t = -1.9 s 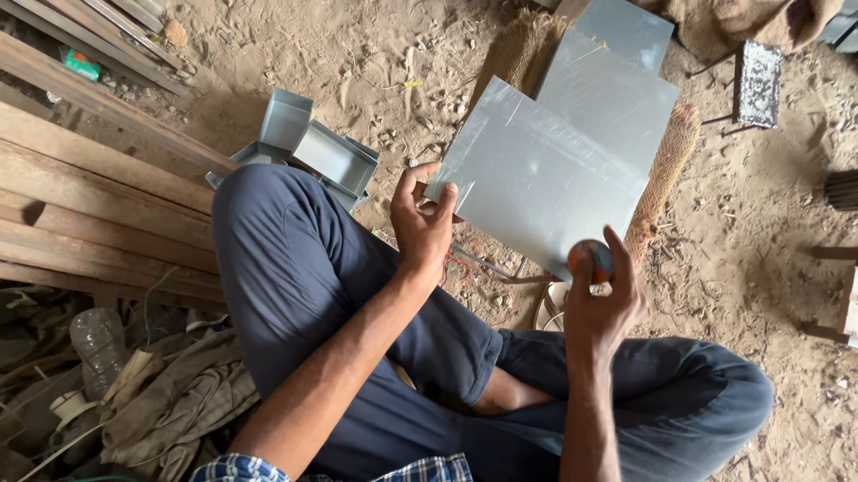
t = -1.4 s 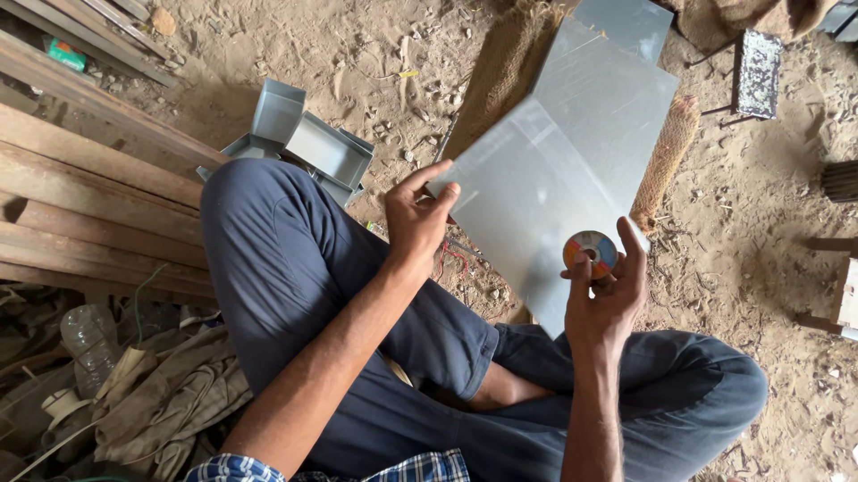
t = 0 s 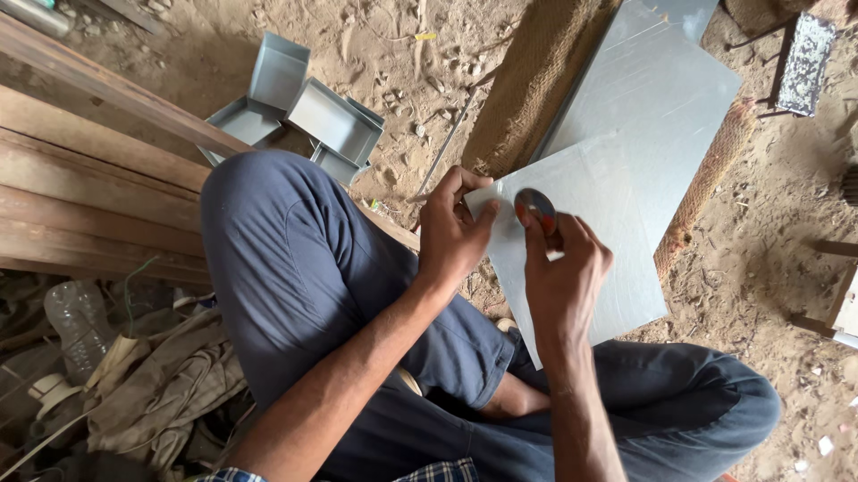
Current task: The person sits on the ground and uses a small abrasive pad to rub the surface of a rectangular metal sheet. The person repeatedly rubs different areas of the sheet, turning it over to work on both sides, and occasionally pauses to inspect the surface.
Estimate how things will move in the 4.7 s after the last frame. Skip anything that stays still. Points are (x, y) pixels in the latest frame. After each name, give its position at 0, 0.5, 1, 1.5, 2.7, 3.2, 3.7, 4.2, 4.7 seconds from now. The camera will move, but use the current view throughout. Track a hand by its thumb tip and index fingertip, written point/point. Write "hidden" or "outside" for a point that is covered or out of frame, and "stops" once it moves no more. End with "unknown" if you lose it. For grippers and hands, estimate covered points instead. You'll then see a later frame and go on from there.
rectangular metal sheet with scribed lines: (579, 245) (579, 232) (601, 238) (567, 248) (572, 253) (568, 250) (569, 268) (588, 254) (586, 253)
small orange and blue abrasive disc: (535, 210) (532, 209) (546, 207) (525, 199) (535, 215) (539, 211) (537, 212) (534, 213) (526, 193)
right hand: (529, 215)/(535, 224) (526, 211)/(533, 209) (541, 216)/(542, 212) (523, 217)/(525, 219) (533, 233)/(538, 233) (539, 233)/(540, 233) (529, 248)/(534, 219) (529, 223)/(534, 209) (518, 199)/(521, 199)

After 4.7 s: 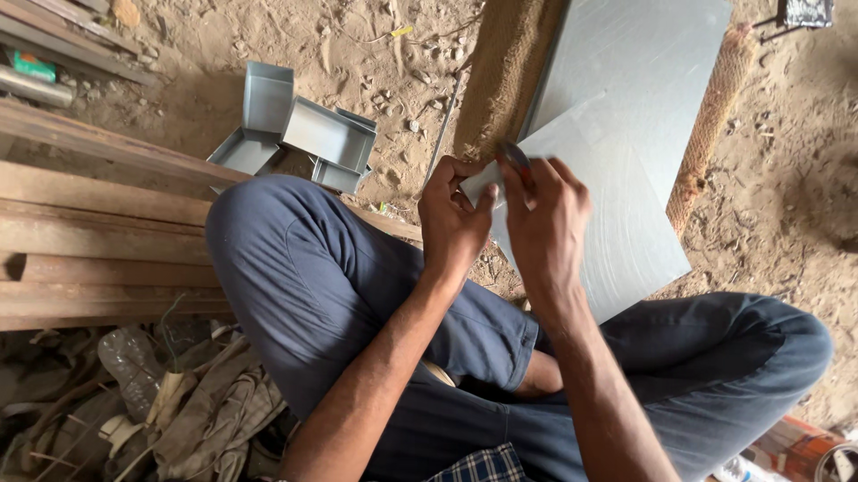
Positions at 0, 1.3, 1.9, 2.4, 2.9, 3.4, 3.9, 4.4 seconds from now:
rectangular metal sheet with scribed lines: (593, 212) (589, 205) (597, 231) (590, 231) (582, 238) (612, 209) (621, 158) (621, 158)
small orange and blue abrasive disc: (516, 163) (542, 207) (651, 336) (639, 323) (620, 326) (631, 297) (602, 282) (658, 304)
small square metal template: (481, 186) (483, 183) (479, 182) (434, 182) (460, 187) (461, 176) (476, 183) (516, 212)
left hand: (495, 187)/(483, 174) (497, 183)/(483, 168) (459, 174)/(462, 172) (421, 174)/(425, 168) (444, 169)/(476, 161) (442, 163)/(447, 158) (481, 207)/(476, 159) (504, 218)/(507, 186)
right hand: (509, 171)/(513, 170) (538, 215)/(542, 204) (641, 340)/(648, 324) (638, 331)/(628, 314) (618, 334)/(599, 320) (624, 305)/(611, 294) (596, 295)/(584, 281) (642, 307)/(651, 290)

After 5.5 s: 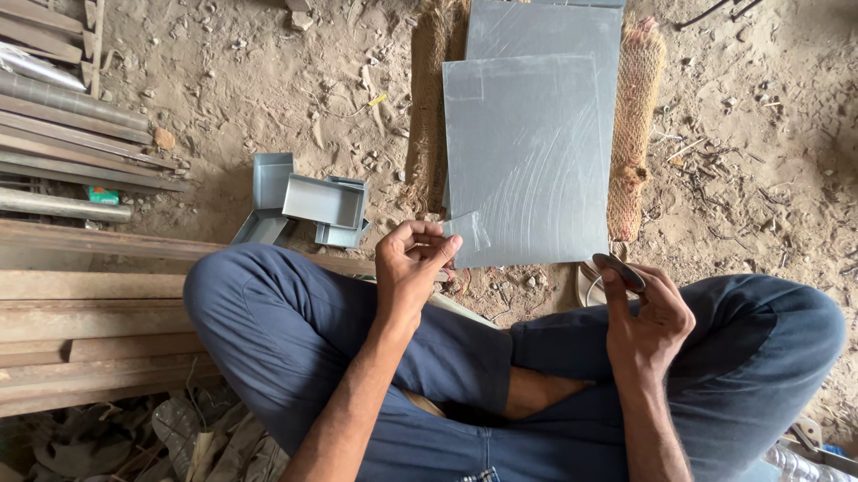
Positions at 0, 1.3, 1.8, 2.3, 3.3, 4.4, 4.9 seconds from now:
rectangular metal sheet with scribed lines: (524, 161) (530, 151) (513, 153) (512, 147) (512, 149) (524, 130) (510, 140)
small orange and blue abrasive disc: (618, 272) (625, 269) (611, 261) (598, 262) (545, 204) stops
small square metal template: (464, 234) (463, 231) (460, 236) (455, 237) (429, 218) hidden (426, 210)
left hand: (458, 242)/(445, 234) (457, 235)/(445, 218) (453, 244)/(441, 227) (441, 237)/(432, 225) (430, 210)/(449, 226) (435, 210)/(445, 218) (437, 204)/(448, 211)
right hand: (605, 272)/(613, 264) (616, 271)/(625, 260) (607, 273)/(617, 267) (596, 266)/(609, 251) (457, 274)/(458, 220) (467, 264)/(473, 216) (467, 263)/(468, 215)

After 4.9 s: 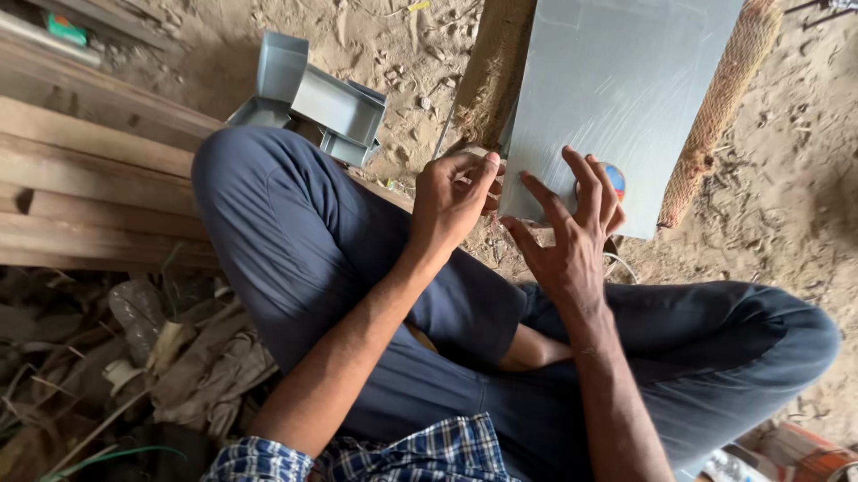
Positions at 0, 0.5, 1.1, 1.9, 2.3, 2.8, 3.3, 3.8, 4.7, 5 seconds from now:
rectangular metal sheet with scribed lines: (606, 107) (608, 104) (593, 98) (583, 103) (581, 107) stops
small orange and blue abrasive disc: (602, 183) (602, 183) (602, 183) (587, 190) (598, 215) (561, 194) (563, 186) (558, 185) (561, 205) (564, 225)
small square metal template: (479, 159) (477, 157) (471, 158) (507, 194) (513, 208) (514, 210) (518, 208) (514, 212) (501, 208) (504, 212)
left hand: (496, 157)/(501, 168) (498, 161)/(502, 170) (486, 149)/(493, 169) (519, 195)/(497, 199) (524, 203)/(508, 204) (523, 210)/(507, 212) (522, 206)/(516, 207) (520, 208)/(510, 211) (512, 212)/(495, 219) (509, 211)/(498, 217)
right hand: (504, 229)/(526, 179) (502, 223)/(525, 180) (509, 235)/(547, 182) (581, 199)/(622, 175) (580, 213)/(618, 205) (547, 183)/(559, 191) (549, 172)/(560, 171) (547, 172)/(557, 166) (560, 210)/(577, 197) (571, 227)/(582, 217)

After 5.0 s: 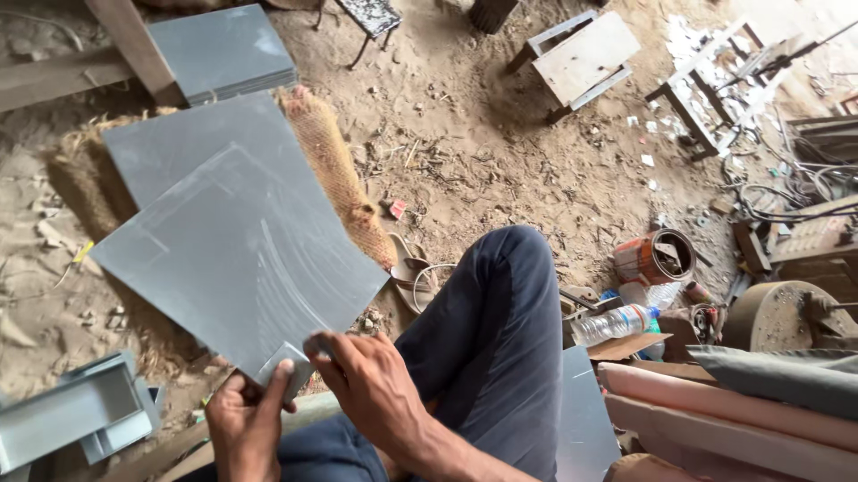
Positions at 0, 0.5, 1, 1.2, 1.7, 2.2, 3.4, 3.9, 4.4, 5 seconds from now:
rectangular metal sheet with scribed lines: (241, 261) (243, 263) (248, 262) (246, 264) (250, 263) (216, 285) (312, 316) (318, 294) (335, 312) (299, 317)
small orange and blue abrasive disc: (320, 347) (317, 351) (294, 335) (312, 350) (282, 334) (347, 340) (261, 343) (242, 356) stops
small square metal template: (284, 368) (282, 372) (276, 376) (279, 371) (258, 373) (169, 391) (213, 379) (223, 371) (225, 383) (220, 385)
left hand: (286, 364)/(285, 375) (284, 369)/(281, 372) (282, 367)/(279, 373) (283, 367)/(280, 375) (269, 370)/(262, 373) (180, 388)/(123, 397) (224, 381)/(197, 364) (231, 376)/(210, 357) (234, 382)/(216, 365) (236, 383)/(210, 372)
right hand: (313, 360)/(316, 342) (314, 366)/(312, 344) (291, 353)/(289, 325) (310, 367)/(308, 348) (279, 350)/(279, 329) (332, 352)/(329, 326) (268, 361)/(274, 345) (260, 373)/(270, 370) (278, 389)/(267, 384) (249, 372)/(265, 367)

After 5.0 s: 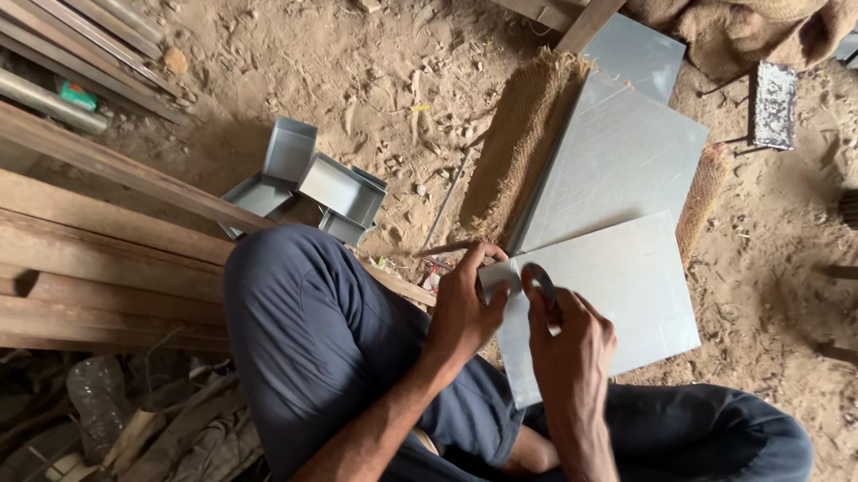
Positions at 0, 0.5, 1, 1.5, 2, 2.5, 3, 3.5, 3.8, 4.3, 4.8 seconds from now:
rectangular metal sheet with scribed lines: (603, 297) (593, 294) (624, 297) (598, 302) (577, 298) (558, 292) (579, 298) (613, 306) (633, 322) (629, 311) (629, 311)
small orange and blue abrasive disc: (539, 283) (532, 284) (550, 269) (558, 280) (554, 279) (562, 279) (555, 266) (563, 272) (563, 306) (558, 282) (552, 270)
small square metal template: (499, 278) (491, 275) (506, 270) (499, 276) (486, 273) (470, 266) (486, 272) (514, 284) (521, 288) (512, 282) (513, 282)
left hand: (508, 288)/(504, 265) (501, 280)/(494, 258) (513, 274)/(502, 249) (506, 283)/(497, 257) (491, 279)/(482, 252) (474, 275)/(462, 245) (494, 281)/(484, 254) (522, 295)/(515, 270) (533, 298)/(523, 280) (524, 288)/(518, 265) (526, 287)/(519, 264)
right hand: (537, 294)/(543, 301) (529, 293)/(539, 308) (543, 282)/(538, 278) (556, 297)/(562, 306) (551, 299)/(552, 310) (558, 302)/(559, 304) (552, 291)/(554, 294) (560, 294)/(564, 300) (569, 328)/(561, 314) (553, 293)/(557, 301) (549, 282)/(553, 288)

